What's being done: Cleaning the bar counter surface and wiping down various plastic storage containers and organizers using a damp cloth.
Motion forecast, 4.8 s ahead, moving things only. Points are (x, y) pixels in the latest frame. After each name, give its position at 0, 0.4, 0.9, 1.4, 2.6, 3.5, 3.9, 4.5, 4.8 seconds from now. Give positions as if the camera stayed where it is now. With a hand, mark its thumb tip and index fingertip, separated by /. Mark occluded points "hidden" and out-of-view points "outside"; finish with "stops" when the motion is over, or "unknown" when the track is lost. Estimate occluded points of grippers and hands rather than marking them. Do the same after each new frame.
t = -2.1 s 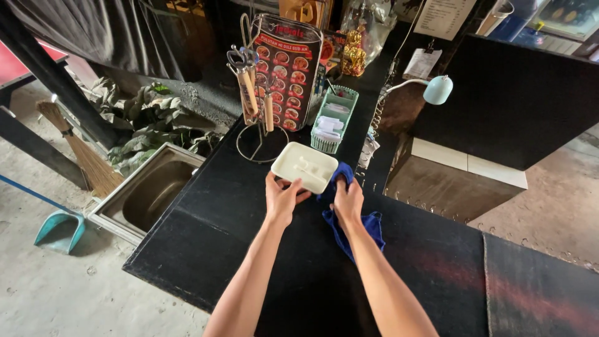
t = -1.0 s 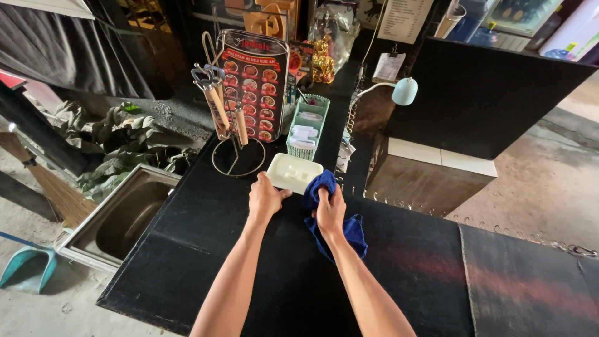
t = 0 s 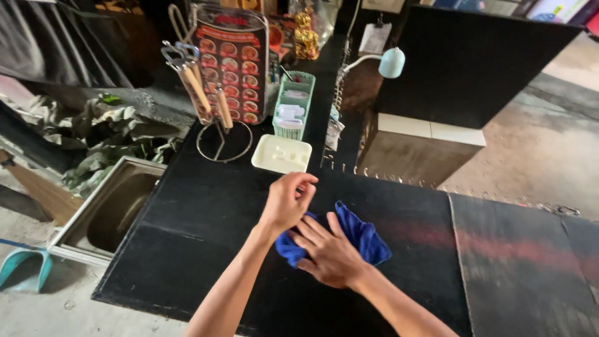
white plastic tray: (282, 154) (282, 154) (282, 154) (288, 168) (196, 177) (206, 180) stops
blue cloth: (337, 239) (377, 231) (317, 248) (330, 245) (315, 233) (387, 248) (571, 313) outside outside
left hand: (311, 186)/(312, 179) (320, 218)/(321, 208) (272, 234)/(268, 221) (298, 196)/(296, 177) (238, 210)/(235, 193) (399, 283)/(416, 253) (558, 298)/(574, 292) outside outside
right hand: (297, 264)/(295, 233) (327, 235)/(335, 203) (275, 288)/(275, 244) (296, 259)/(298, 233) (263, 228)/(265, 196) (412, 287)/(404, 273) outside outside outside

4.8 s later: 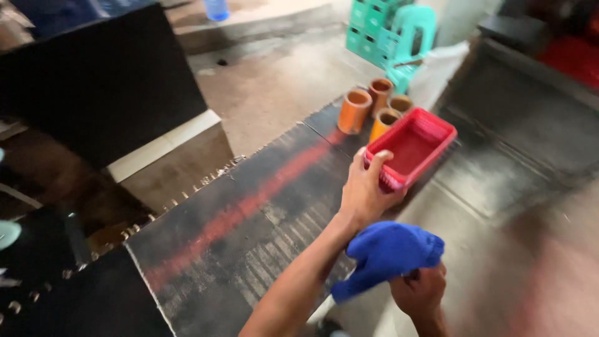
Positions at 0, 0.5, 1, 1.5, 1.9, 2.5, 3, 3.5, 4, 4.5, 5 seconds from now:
blue cloth: (390, 256) (404, 204) (359, 241) outside outside outside outside outside (206, 320) (217, 318) outside
red plastic basket: (410, 148) (345, 171) (268, 253) outside outside outside outside outside outside outside (243, 336)
stack of pink and red baskets: (397, 174) (353, 201) (363, 213) stops
left hand: (404, 195)/(387, 151) (338, 212)/(312, 179) (269, 310)/(206, 272) outside outside outside outside outside outside outside/(188, 336) outside/(212, 326)
right hand: (390, 260)/(392, 250) (392, 188)/(383, 179) (350, 250)/(323, 245) (260, 331)/(250, 322) outside outside outside outside outside outside outside

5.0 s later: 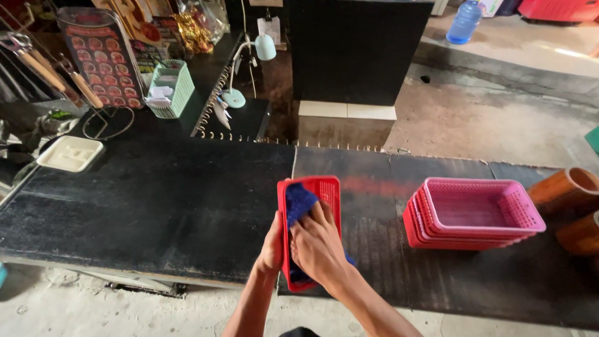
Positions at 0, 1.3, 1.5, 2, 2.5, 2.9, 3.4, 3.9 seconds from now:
blue cloth: (299, 206) (314, 247) (306, 247) (318, 235) (316, 249) (298, 270) (318, 257) (333, 261)
red plastic basket: (310, 229) (294, 209) (294, 211) (301, 206) (303, 211) (312, 208) (305, 213) (338, 214)
left hand: (275, 213)/(302, 204) (260, 197)/(295, 190) (261, 198)/(286, 183) (273, 198)/(284, 185) (282, 195)/(285, 179) (289, 217)/(293, 189) (280, 219)/(288, 197) (287, 243)/(289, 204)
right hand: (294, 236)/(292, 215) (329, 278)/(306, 237) (296, 275)/(288, 251) (308, 266)/(297, 250) (311, 264)/(305, 254) (303, 271)/(293, 252) (308, 270)/(297, 249) (331, 234)/(323, 227)

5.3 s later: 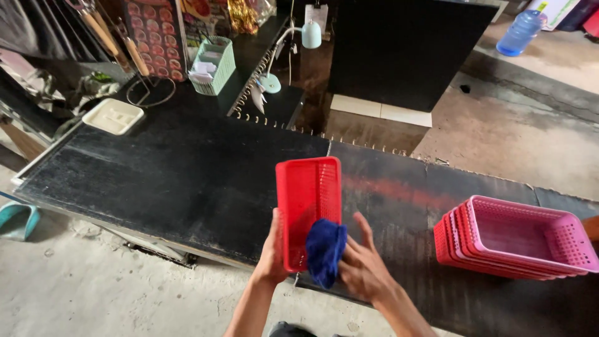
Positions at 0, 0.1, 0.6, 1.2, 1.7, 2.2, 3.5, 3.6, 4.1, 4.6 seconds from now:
blue cloth: (325, 250) (337, 267) (363, 232) (351, 267) (392, 242) (350, 246) (348, 234) (370, 225) (321, 243) (358, 206)
red plastic basket: (309, 212) (297, 215) (325, 238) (313, 218) (351, 225) (335, 204) (330, 227) (330, 231) (350, 219) (323, 224)
left hand: (274, 211)/(311, 210) (271, 215)/(310, 212) (301, 235)/(316, 224) (299, 240)/(318, 227) (295, 206)/(302, 207) (307, 206)/(325, 219) (291, 217)/(300, 236) (293, 218)/(300, 237) (294, 213)/(301, 228) (279, 203)/(300, 213)
right hand: (319, 269)/(312, 256) (317, 271)/(313, 258) (352, 229)/(352, 203) (311, 243)/(332, 210) (366, 226)/(390, 203) (325, 252)/(336, 222) (376, 206)/(353, 206) (410, 191)/(382, 190) (312, 249)/(313, 225) (353, 200)/(356, 187)

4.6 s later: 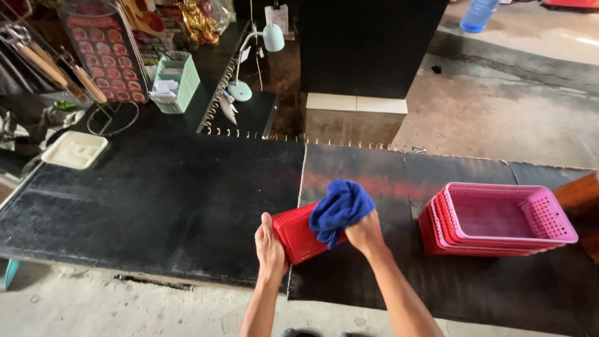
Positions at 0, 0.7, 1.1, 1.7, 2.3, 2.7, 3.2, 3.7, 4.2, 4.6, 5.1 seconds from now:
blue cloth: (341, 210) (292, 254) (348, 197) (318, 234) (349, 219) (334, 239) (364, 195) (336, 225) (331, 233) (349, 212) (356, 225)
red plastic basket: (309, 231) (329, 212) (315, 218) (325, 195) (306, 233) (320, 205) (323, 216) (313, 220) (331, 226) (311, 236) (318, 240)
left hand: (261, 217)/(284, 224) (276, 212)/(290, 226) (270, 212)/(295, 218) (282, 215)/(307, 207) (285, 224)/(306, 217) (290, 224)/(315, 212) (284, 223)/(302, 218) (273, 215)/(289, 233) (291, 222)/(296, 242) (272, 228)/(277, 247) (305, 218)/(309, 220)
right hand: (335, 204)/(335, 190) (280, 242)/(288, 222) (337, 201)/(341, 180) (291, 245)/(307, 212) (319, 237)/(336, 184) (311, 226)/(330, 205) (337, 197)/(359, 171) (328, 227)/(334, 205) (315, 229)/(318, 218) (338, 213)/(339, 202) (332, 235)/(339, 216)

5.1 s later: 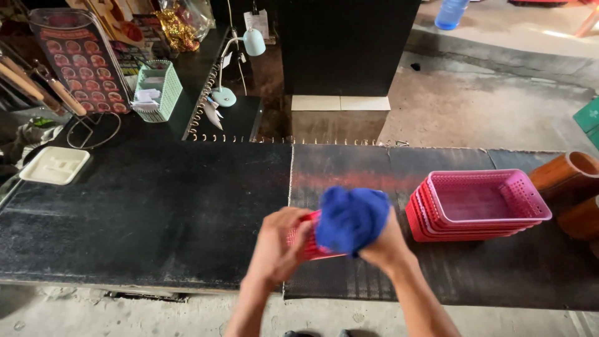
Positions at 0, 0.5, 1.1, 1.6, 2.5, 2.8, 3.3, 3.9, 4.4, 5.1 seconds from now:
blue cloth: (352, 220) (353, 240) (336, 235) (355, 220) (373, 203) (372, 216) (297, 274) (290, 229) (286, 270) (327, 209)
red plastic basket: (316, 236) (297, 243) (327, 249) (320, 235) (317, 222) (316, 228) (291, 215) (293, 224) (283, 217) (263, 224)
left hand: (303, 215)/(306, 217) (253, 230)/(275, 232) (306, 209)/(317, 219) (271, 202)/(282, 227) (266, 213)/(286, 212) (259, 199)/(276, 211) (283, 232)/(272, 197) (279, 242)/(266, 206) (267, 238)/(254, 204) (251, 240)/(233, 207)
right hand: (329, 231)/(335, 212) (349, 274)/(326, 233) (315, 243)/(327, 233) (342, 222)/(342, 210) (362, 201)/(361, 187) (356, 214)/(347, 200) (288, 286)/(282, 273) (283, 249)/(273, 223) (287, 288)/(271, 259) (312, 210)/(316, 202)

